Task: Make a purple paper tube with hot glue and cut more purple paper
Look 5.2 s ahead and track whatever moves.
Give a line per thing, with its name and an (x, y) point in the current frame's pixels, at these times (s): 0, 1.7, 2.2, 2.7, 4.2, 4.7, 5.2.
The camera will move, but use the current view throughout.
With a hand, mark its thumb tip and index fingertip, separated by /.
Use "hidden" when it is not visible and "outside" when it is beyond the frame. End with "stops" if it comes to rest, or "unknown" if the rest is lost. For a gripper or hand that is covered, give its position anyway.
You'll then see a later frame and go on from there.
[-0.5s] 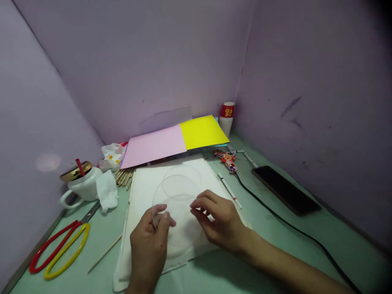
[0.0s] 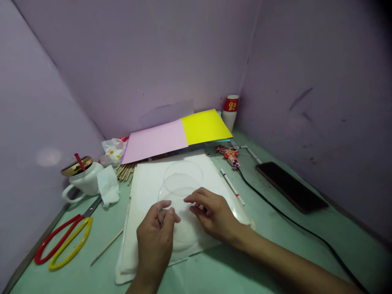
clear round plastic disc: (183, 214) (179, 211) hidden hidden (152, 201) stops
left hand: (173, 210)/(171, 205) (163, 200)/(162, 200) unknown
right hand: (196, 209)/(185, 203) (202, 192)/(203, 191) (213, 184)/(211, 183) (196, 200)/(189, 185) (202, 139)/(202, 142) (181, 141)/(179, 144) unknown

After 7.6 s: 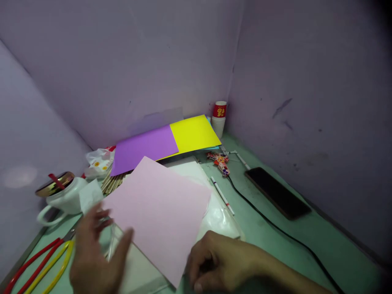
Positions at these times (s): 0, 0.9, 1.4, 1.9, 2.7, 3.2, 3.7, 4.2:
pink paper sheet: (160, 212) (163, 214) (166, 212) (162, 210) (164, 219) (163, 208) (162, 213) (158, 210)
right hand: outside (206, 246)/(194, 230) (214, 206)/(209, 202) (199, 224)/(196, 228) (214, 263)/(195, 230) (200, 229)/(198, 226) (199, 214)/(199, 205) (186, 229)/(175, 223)

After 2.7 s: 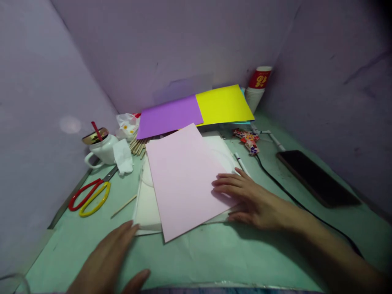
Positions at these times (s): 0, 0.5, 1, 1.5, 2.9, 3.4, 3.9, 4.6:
pink paper sheet: (187, 176) (186, 165) (185, 171) (180, 169) (187, 67) (190, 95) (191, 118) (191, 118)
purple paper sheet: (170, 116) (170, 116) (170, 116) (170, 116) (119, 52) (90, 57) (193, 136) (203, 208)
left hand: (147, 267)/(138, 229) (165, 206)/(169, 210) (164, 195)/(163, 201) (164, 194)/(164, 196) (91, 80)/(98, 81) (83, 68)/(85, 75) (160, 167)/(171, 138) (141, 175)/(136, 155)
right hand: (230, 220)/(214, 192) (220, 191)/(218, 189) (221, 178)/(222, 171) (206, 188)/(195, 182) (217, 104)/(211, 103) unknown

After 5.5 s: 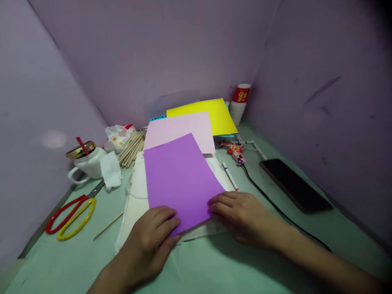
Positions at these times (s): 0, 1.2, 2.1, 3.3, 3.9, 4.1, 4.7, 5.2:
purple paper sheet: (181, 181) (178, 181) (175, 184) (176, 185) (176, 186) (169, 183) stops
left hand: (174, 232)/(180, 220) (161, 216)/(160, 220) (162, 213)/(158, 227) (161, 209)/(156, 223) stops
right hand: (217, 216)/(208, 215) (210, 202)/(209, 198) (212, 209)/(210, 204) (211, 199)/(210, 188) (213, 197)/(211, 187) (214, 196)/(203, 192) (210, 202)/(193, 192) (209, 207)/(193, 194)

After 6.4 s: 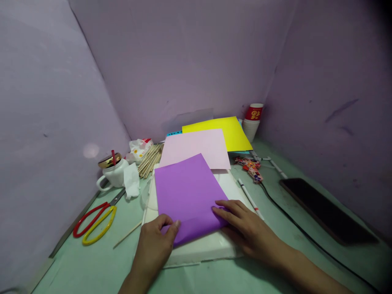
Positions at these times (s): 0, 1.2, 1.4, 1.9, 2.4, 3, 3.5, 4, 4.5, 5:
left hand: (178, 220)/(174, 233) (179, 243)/(184, 239) (181, 241)/(189, 235) (180, 238)/(189, 230) (181, 242)/(187, 231) (179, 239)/(189, 227) (180, 230)/(183, 223) (179, 217)/(179, 216) (174, 206)/(174, 218) (171, 203)/(169, 213)
right hand: (228, 225)/(212, 210) (228, 224)/(211, 210) (227, 224)/(211, 210) (228, 224)/(211, 210) (236, 223)/(218, 215) (232, 229)/(224, 216) (225, 219)/(228, 218) (221, 207)/(225, 211) (221, 197)/(230, 214) (217, 190)/(219, 198)

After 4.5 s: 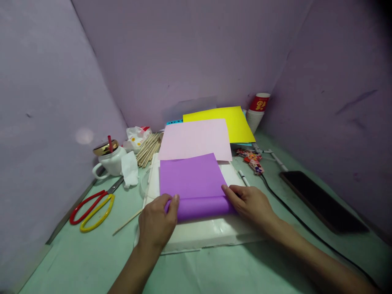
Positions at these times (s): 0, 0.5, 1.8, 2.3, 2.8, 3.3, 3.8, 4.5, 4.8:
purple paper sheet: (194, 188) (193, 185) (193, 206) (196, 198) (198, 198) (195, 201) (197, 193) stops
left hand: (175, 196)/(174, 206) (172, 192)/(170, 202) (161, 225)/(177, 211) (195, 240)/(204, 215) (183, 231)/(197, 211) (192, 241)/(203, 220) (178, 228)/(185, 222) (168, 203)/(161, 212) (168, 198)/(159, 206)
right hand: (222, 187)/(231, 204) (218, 181)/(220, 188) (243, 215)/(236, 229) (238, 245)/(218, 223) (241, 241)/(228, 232) (251, 251)/(234, 240) (247, 232)/(240, 233) (246, 210)/(243, 216) (243, 208)/(243, 211)

